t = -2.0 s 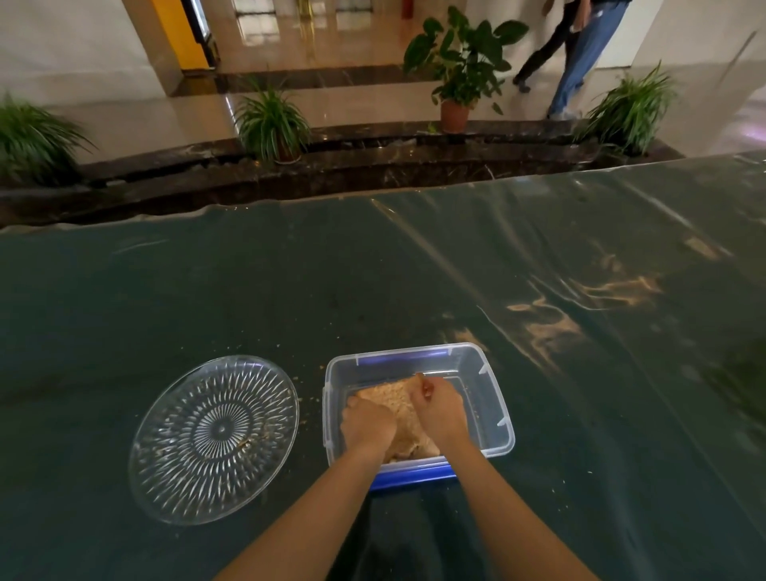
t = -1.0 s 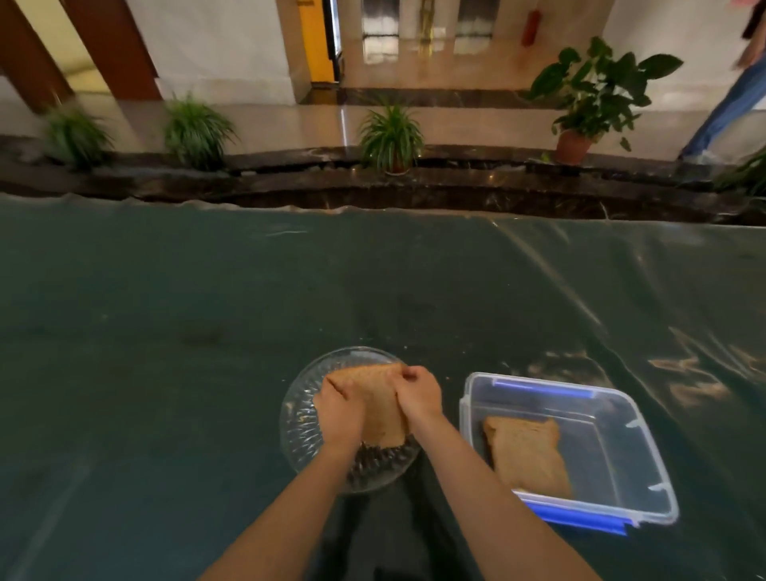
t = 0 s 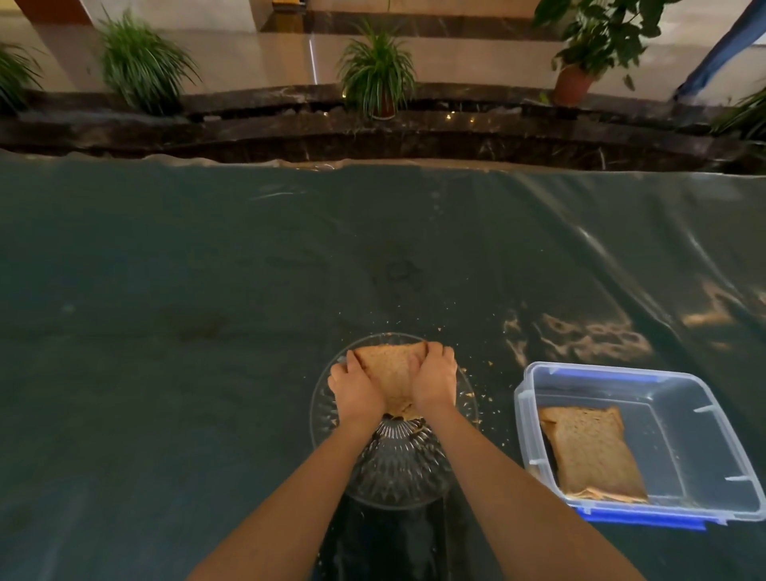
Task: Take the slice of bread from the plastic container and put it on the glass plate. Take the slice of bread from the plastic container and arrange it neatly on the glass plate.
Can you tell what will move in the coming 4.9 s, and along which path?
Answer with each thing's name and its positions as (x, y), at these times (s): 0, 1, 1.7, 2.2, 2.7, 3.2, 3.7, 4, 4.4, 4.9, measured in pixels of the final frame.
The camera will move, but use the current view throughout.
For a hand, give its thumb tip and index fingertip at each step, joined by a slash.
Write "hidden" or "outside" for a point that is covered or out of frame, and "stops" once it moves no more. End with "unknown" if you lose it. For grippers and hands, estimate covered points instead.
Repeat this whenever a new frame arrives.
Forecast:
slice of brown bread: (591, 452) (591, 452) (599, 452) (611, 442) (550, 389) (410, 396) (397, 384) stops
left hand: (367, 373)/(344, 348) (565, 397)/(545, 379) (562, 413)/(542, 413) (585, 404)/(572, 399) (518, 358)/(486, 342) (381, 379)/(391, 371) (368, 384)/(363, 357) (370, 387)/(366, 361) (372, 375)/(368, 369) (376, 387)/(377, 373)
right hand: (416, 352)/(428, 345) (637, 401)/(626, 406) (608, 413)/(597, 419) (621, 411)/(607, 412) (567, 348)/(568, 343) (428, 351)/(431, 358) (420, 352)/(429, 356) (419, 355)/(431, 352) (422, 352)/(424, 359) (412, 372)/(422, 374)

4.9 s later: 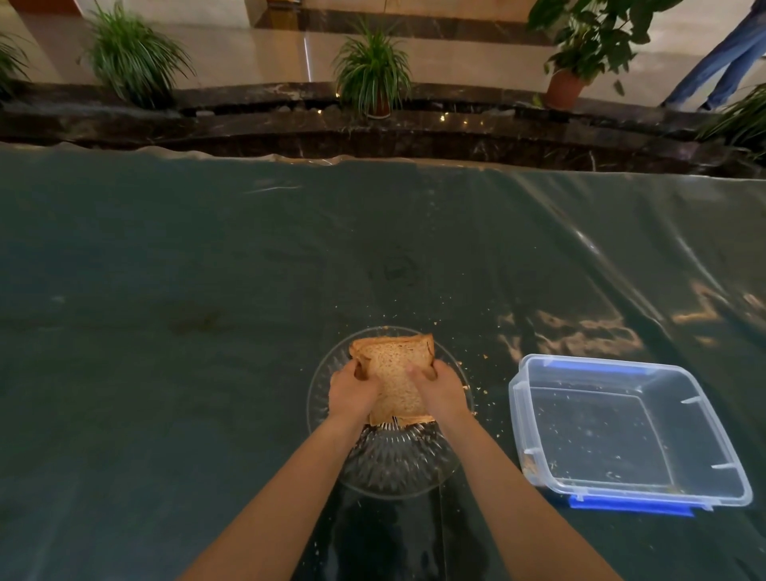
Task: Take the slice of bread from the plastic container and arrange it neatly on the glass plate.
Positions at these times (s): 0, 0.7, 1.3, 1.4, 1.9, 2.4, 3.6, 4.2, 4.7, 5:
slice of brown bread: (394, 379) (389, 386) (394, 403) (396, 406) (397, 411) (397, 421) (397, 442) (395, 440) (394, 429) (393, 436)
left hand: (374, 379)/(374, 366) (369, 381)/(351, 355) (373, 394)/(353, 370) (374, 397)/(357, 373) (371, 409)/(357, 384) (368, 423)/(371, 411) (367, 446)/(357, 417) (371, 438)/(361, 412) (369, 427)/(357, 400) (370, 434)/(356, 407)
right hand: (409, 364)/(419, 367) (400, 371)/(408, 375) (404, 386)/(409, 390) (406, 389)/(413, 393) (411, 403)/(429, 389) (414, 413)/(431, 395) (422, 436)/(432, 414) (410, 433)/(425, 413) (408, 424)/(423, 408) (410, 430)/(426, 410)

